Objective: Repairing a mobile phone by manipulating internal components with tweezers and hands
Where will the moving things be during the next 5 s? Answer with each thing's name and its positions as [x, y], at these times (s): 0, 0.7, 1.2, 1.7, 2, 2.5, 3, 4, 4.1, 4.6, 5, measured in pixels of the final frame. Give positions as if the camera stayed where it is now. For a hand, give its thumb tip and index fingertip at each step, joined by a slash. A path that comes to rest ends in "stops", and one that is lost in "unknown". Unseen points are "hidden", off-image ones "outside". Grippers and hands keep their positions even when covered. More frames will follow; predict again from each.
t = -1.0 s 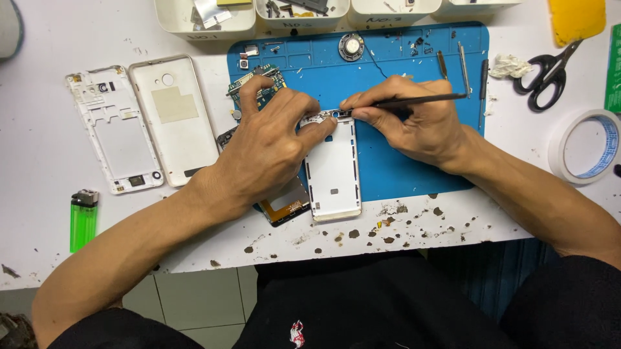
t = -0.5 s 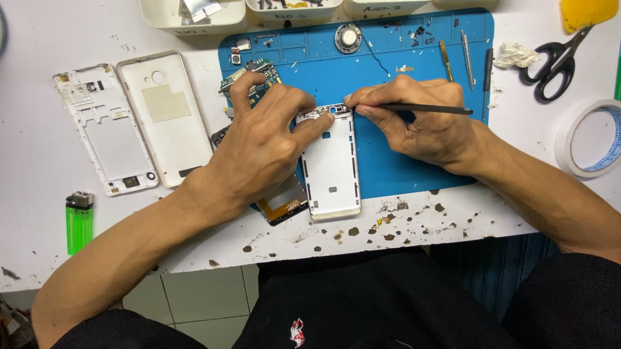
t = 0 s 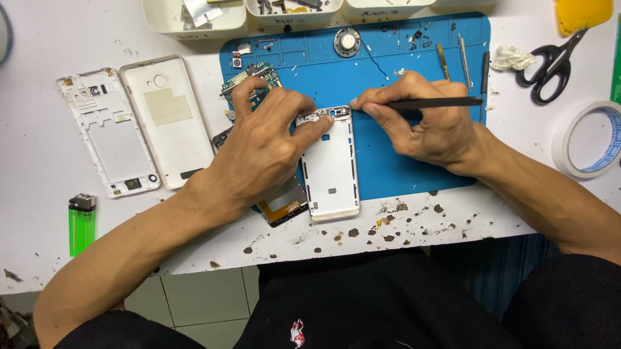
black metal tweezers: [419, 103] [420, 84] [408, 89] [407, 81] [420, 66] [444, 64] [505, 47] [555, 21] [554, 25] outside outside
left hand: [317, 124]/[327, 121] [318, 125]/[328, 120] [313, 121]/[328, 120] [315, 121]/[326, 118] [306, 117]/[308, 121] [368, 113]/[356, 92] [400, 87]/[380, 89] [440, 72]/[440, 58] [433, 61]/[434, 64] [386, 58]/[382, 68] [417, 53]/[424, 41]
right hand: [365, 110]/[374, 101] [363, 98]/[365, 93] [352, 104]/[347, 98] [353, 100]/[350, 96] [367, 89]/[361, 86] [391, 85]/[382, 81] [454, 60]/[421, 66] [515, 24]/[466, 34] [506, 29]/[463, 34] outside outside

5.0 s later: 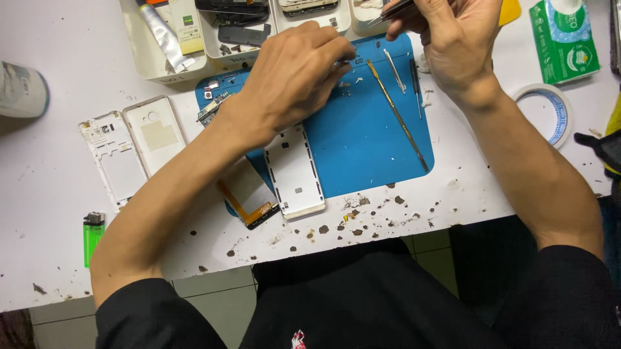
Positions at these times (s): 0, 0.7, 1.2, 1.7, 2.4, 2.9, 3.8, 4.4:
black metal tweezers: [398, 9] [344, 98] [338, 92] [331, 101] [334, 101] [322, 116] [321, 115] [325, 111]
white phone back housing with black edge strips: [294, 171] [294, 171] [294, 171] [294, 171] [294, 171] [298, 163] [304, 166] [305, 163]
left hand: [343, 66]/[344, 56] [260, 145]/[250, 127] [268, 144]/[259, 133] [268, 145]/[254, 131] [265, 143]/[253, 120] [266, 132]/[257, 125] [269, 125]/[268, 129] [270, 125]/[264, 132]
right hand: outside [302, 118]/[297, 106] [301, 112]/[298, 104] [294, 122]/[292, 111] [307, 108]/[292, 101] [295, 137]/[287, 98] [295, 133]/[292, 109] [299, 127]/[297, 106]

